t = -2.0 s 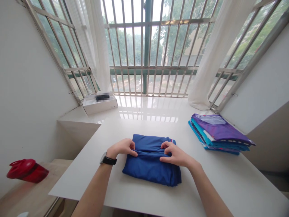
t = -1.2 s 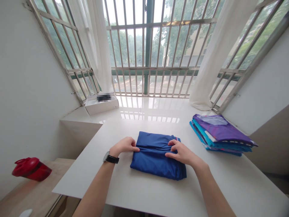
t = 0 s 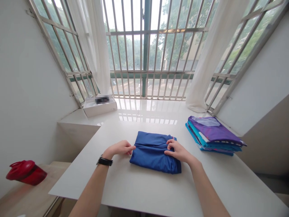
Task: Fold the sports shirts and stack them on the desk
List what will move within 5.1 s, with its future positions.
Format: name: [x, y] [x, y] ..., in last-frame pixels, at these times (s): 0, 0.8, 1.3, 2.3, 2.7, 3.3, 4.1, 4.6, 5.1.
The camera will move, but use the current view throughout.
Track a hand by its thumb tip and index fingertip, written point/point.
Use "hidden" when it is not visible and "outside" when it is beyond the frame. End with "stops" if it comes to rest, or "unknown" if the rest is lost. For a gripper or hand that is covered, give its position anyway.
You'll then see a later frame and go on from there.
left hand: [137, 148]/[129, 156] [136, 154]/[133, 157] [137, 149]/[137, 147] [150, 148]/[154, 144] [150, 148]/[154, 145] [153, 148]/[156, 146] [150, 149]/[151, 147] [149, 150]/[150, 147] [148, 150]/[148, 148]
right hand: [165, 152]/[170, 153] [165, 152]/[171, 153] [165, 151]/[171, 153] [166, 148]/[165, 149] [167, 148]/[166, 146] [155, 149]/[155, 140] [159, 151]/[157, 144] [160, 149]/[158, 146] [161, 148]/[161, 149]

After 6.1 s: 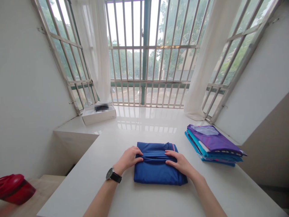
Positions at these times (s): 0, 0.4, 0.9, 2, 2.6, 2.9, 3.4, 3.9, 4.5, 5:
navy blue polo shirt: [158, 163] [157, 168] [155, 169] [157, 162] stops
left hand: [143, 159]/[144, 157] [149, 160]/[145, 158] [158, 166]/[158, 153] [154, 153]/[156, 145] [154, 153]/[156, 146] [154, 153]/[155, 146] [153, 151]/[154, 144] stops
right hand: [167, 161]/[165, 155] [165, 162]/[164, 160] [156, 157]/[152, 153] [161, 150]/[165, 143] [161, 150]/[155, 145] [157, 151]/[155, 144] [160, 151]/[164, 143] [163, 151]/[163, 145] [158, 152]/[162, 144] [159, 151]/[161, 143]

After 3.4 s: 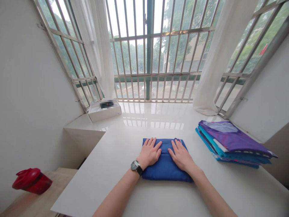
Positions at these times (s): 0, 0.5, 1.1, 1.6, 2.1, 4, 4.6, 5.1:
navy blue polo shirt: [166, 160] [166, 160] [167, 161] [167, 160] [165, 171] [174, 203] [183, 210] [188, 206]
left hand: [161, 150]/[162, 142] [161, 150]/[160, 141] [162, 151]/[160, 142] [162, 151]/[160, 142] [155, 167]/[160, 161] outside outside [172, 183]/[179, 184]
right hand: [169, 150]/[172, 141] [171, 149]/[171, 142] [166, 150]/[170, 141] [167, 149]/[169, 141] [166, 152]/[164, 148] outside outside/[211, 207] outside/[212, 208]

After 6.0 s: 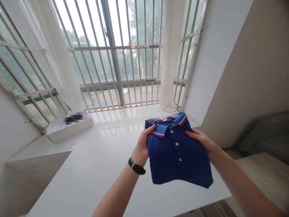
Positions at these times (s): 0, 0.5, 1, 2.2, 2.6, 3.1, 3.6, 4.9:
navy blue polo shirt: [177, 152] [182, 127] [180, 131] [176, 128] [178, 131] [162, 142] [128, 160] [95, 165]
left hand: [155, 127]/[163, 128] [169, 113]/[172, 113] [170, 122]/[169, 119] [190, 133]/[182, 125] [168, 126]/[161, 124] [155, 144]/[150, 135] [113, 165]/[114, 154] [77, 184]/[86, 168]

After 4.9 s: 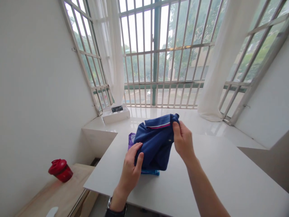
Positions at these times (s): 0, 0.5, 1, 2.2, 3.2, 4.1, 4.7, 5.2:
navy blue polo shirt: [155, 143] [175, 151] [212, 165] [153, 188] stops
purple sports shirt: [132, 141] [132, 141] [132, 141] [214, 173] [192, 175] [163, 145] stops
blue marathon shirt with white lettering: hidden hidden hidden [155, 151] [145, 153] outside [246, 183] [198, 166]
turquoise shirt with round emblem: hidden hidden hidden hidden hidden [171, 157] [171, 157] [143, 151]
left hand: [141, 153]/[143, 144] [150, 159]/[149, 150] [148, 158]/[149, 150] [194, 145]/[193, 151] [150, 145]/[145, 141] [206, 163]/[192, 165] [181, 125]/[177, 121] [145, 148]/[143, 141]

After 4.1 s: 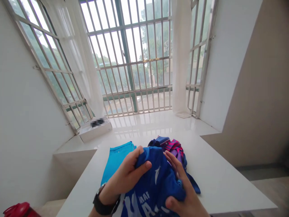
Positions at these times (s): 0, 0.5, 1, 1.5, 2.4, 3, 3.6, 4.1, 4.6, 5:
blue marathon shirt with white lettering: [151, 184] [163, 166] [156, 162] [137, 150] stops
turquoise shirt with round emblem: [117, 160] [117, 160] [118, 162] [107, 151] [178, 152] [158, 145] [142, 141] stops
turquoise shirt with green print: hidden hidden hidden hidden [119, 162] [134, 157] [168, 161] [170, 166] [170, 153] [170, 153]
dark navy shirt with paisley print: hidden hidden hidden hidden hidden [102, 151] [122, 161] [123, 162] [138, 164] [165, 165]
left hand: [147, 158]/[141, 164] [142, 130]/[140, 126] [122, 158]/[121, 151] [116, 141]/[112, 146] [123, 159]/[122, 153] [134, 155]/[138, 143] [121, 162]/[120, 161] [121, 156]/[121, 151] [135, 150]/[140, 150] [125, 158]/[124, 151]
right hand: [168, 204]/[168, 159] [179, 139]/[179, 133] [155, 180]/[160, 166] [153, 165]/[157, 155] [199, 129]/[202, 121] [147, 149]/[148, 144] [176, 136]/[178, 134] [159, 161]/[159, 157] [157, 156]/[157, 153] [176, 133]/[178, 129]

